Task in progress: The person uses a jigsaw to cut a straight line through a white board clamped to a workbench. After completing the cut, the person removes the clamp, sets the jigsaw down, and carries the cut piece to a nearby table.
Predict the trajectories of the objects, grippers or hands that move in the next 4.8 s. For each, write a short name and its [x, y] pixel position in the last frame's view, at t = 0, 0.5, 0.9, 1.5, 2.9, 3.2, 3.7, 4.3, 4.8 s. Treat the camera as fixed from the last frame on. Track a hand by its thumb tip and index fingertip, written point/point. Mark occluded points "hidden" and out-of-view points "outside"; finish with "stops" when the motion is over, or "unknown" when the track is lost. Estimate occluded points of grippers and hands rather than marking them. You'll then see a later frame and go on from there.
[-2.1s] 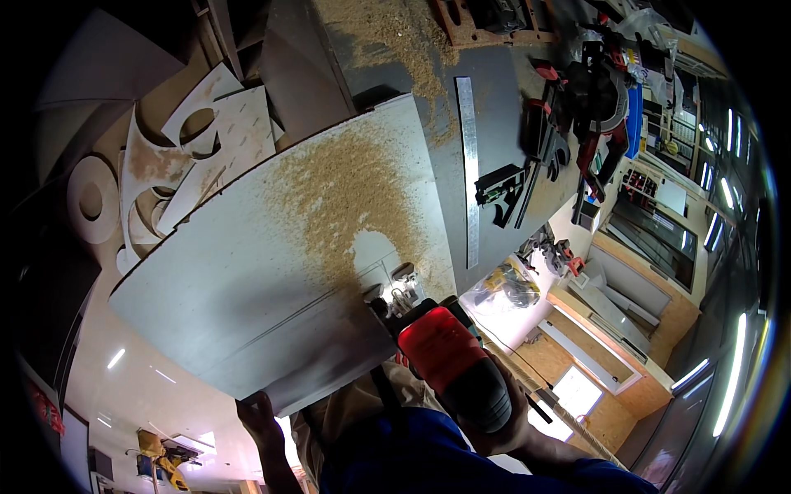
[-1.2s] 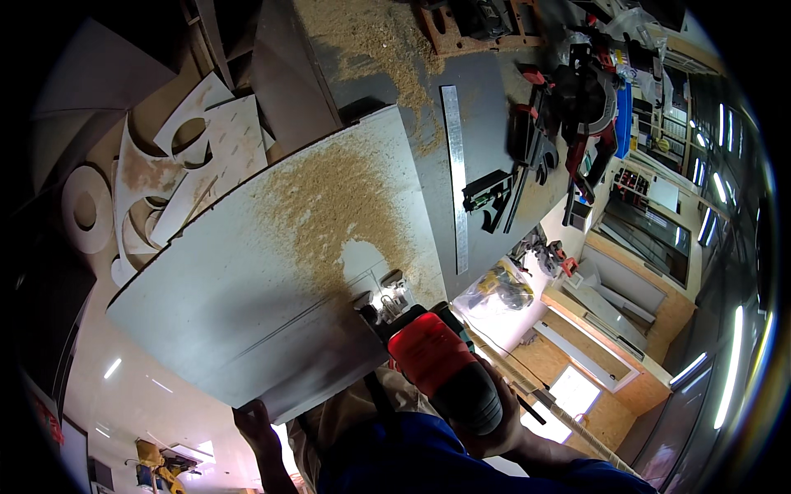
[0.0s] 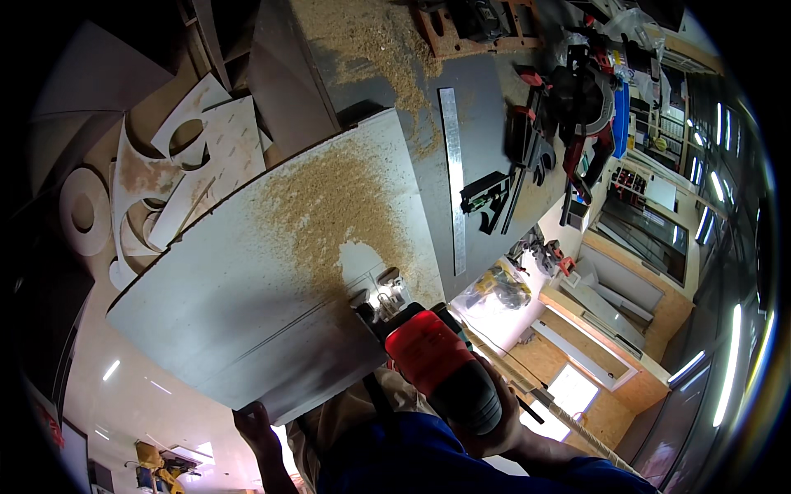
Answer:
red and black jigsaw: [434, 361] [433, 359] [437, 359] [449, 356] stops

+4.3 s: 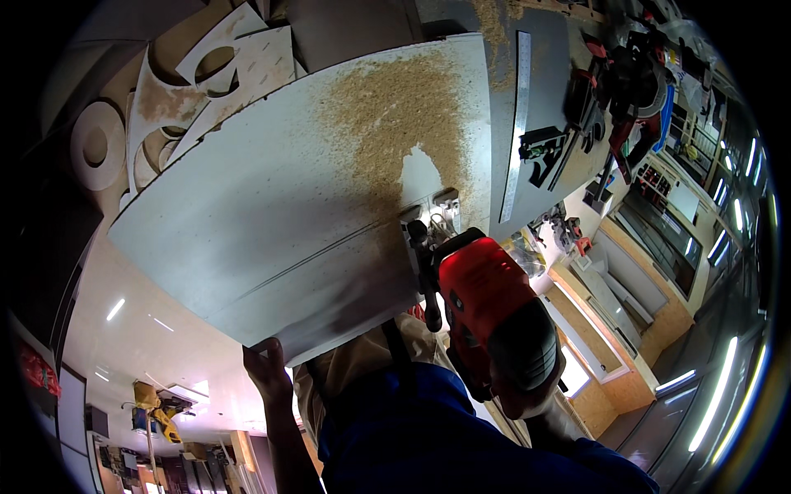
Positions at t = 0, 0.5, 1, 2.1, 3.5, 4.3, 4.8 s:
right hand: [494, 370]/[526, 309] [494, 370]/[527, 306] [491, 358]/[518, 299] [495, 369]/[530, 300] [497, 364]/[536, 289] stops

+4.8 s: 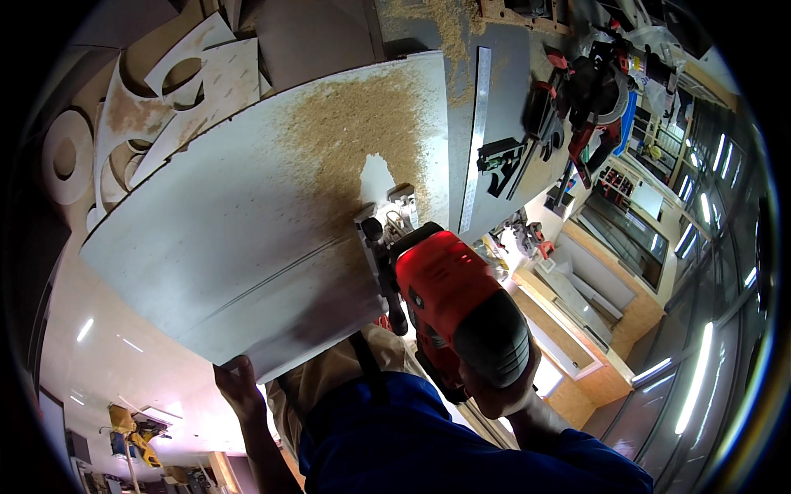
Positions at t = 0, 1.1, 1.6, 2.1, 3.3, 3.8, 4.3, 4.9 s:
red and black jigsaw: [452, 296] [453, 291] [455, 288] [455, 289] [451, 323] [448, 326] [445, 324] [440, 350]
left hand: [243, 358]/[226, 340] [244, 357]/[230, 343] [245, 358]/[231, 343] [245, 357]/[231, 342] [237, 308]/[227, 300] [242, 314]/[228, 304] [248, 321]/[235, 310] [245, 327]/[234, 315]
right hand: [462, 368]/[494, 292] [466, 368]/[495, 290] [468, 365]/[497, 289] [472, 363]/[495, 289] [455, 331]/[468, 277] [450, 328]/[466, 280] [454, 331]/[465, 291] [450, 362]/[454, 329]

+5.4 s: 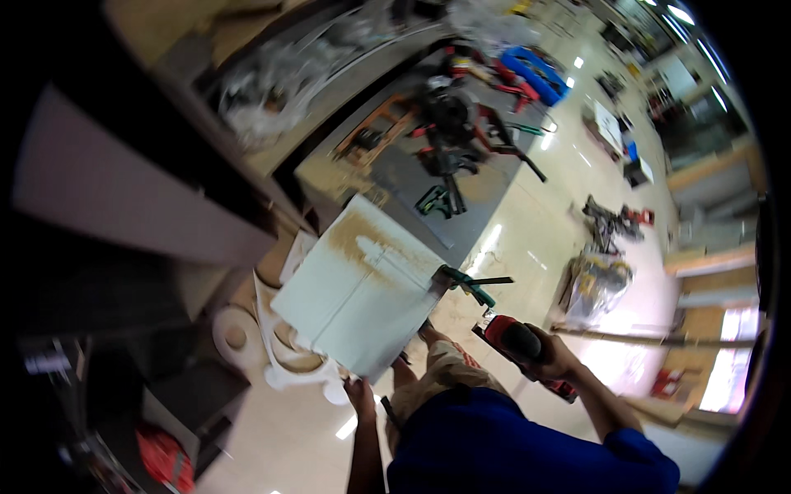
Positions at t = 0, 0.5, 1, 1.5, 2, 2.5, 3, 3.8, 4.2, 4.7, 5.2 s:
red and black jigsaw: [519, 347] [446, 343] [314, 365] [261, 384] [258, 392] [281, 386] [300, 372] [305, 361] [307, 368] stops
left hand: [380, 373]/[366, 372] [430, 398]/[420, 376] [303, 384]/[301, 367] [263, 397]/[262, 393] [253, 407]/[250, 405] [277, 403]/[272, 400] [296, 391]/[291, 380] [298, 391]/[293, 380] [297, 396]/[293, 383] stops
right hand: [535, 364]/[532, 330] [445, 391]/[445, 325] [302, 414]/[314, 352] [356, 381]/[354, 362] [408, 357]/[410, 349] [412, 386]/[410, 384] [404, 389]/[410, 379] [444, 282]/[445, 265] [440, 273]/[442, 259] stops

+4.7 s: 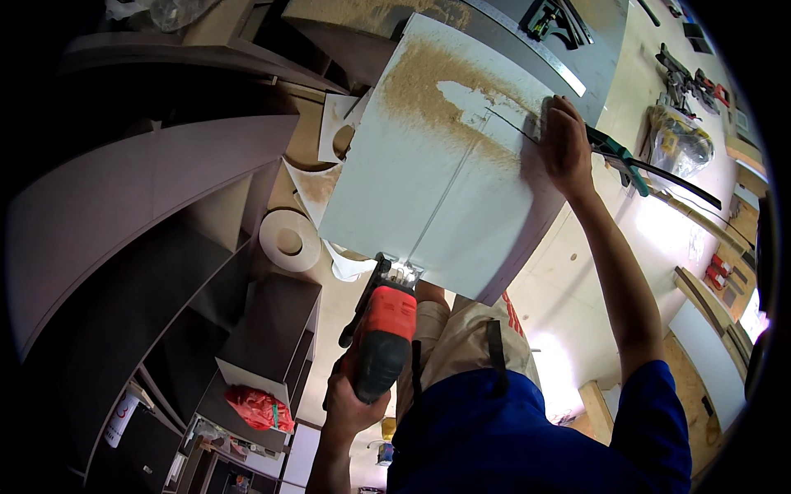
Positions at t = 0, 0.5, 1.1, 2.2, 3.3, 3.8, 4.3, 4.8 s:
right hand: [551, 135]/[555, 109] [551, 133]/[554, 109] [569, 159]/[578, 137] [510, 266]/[500, 268] stops

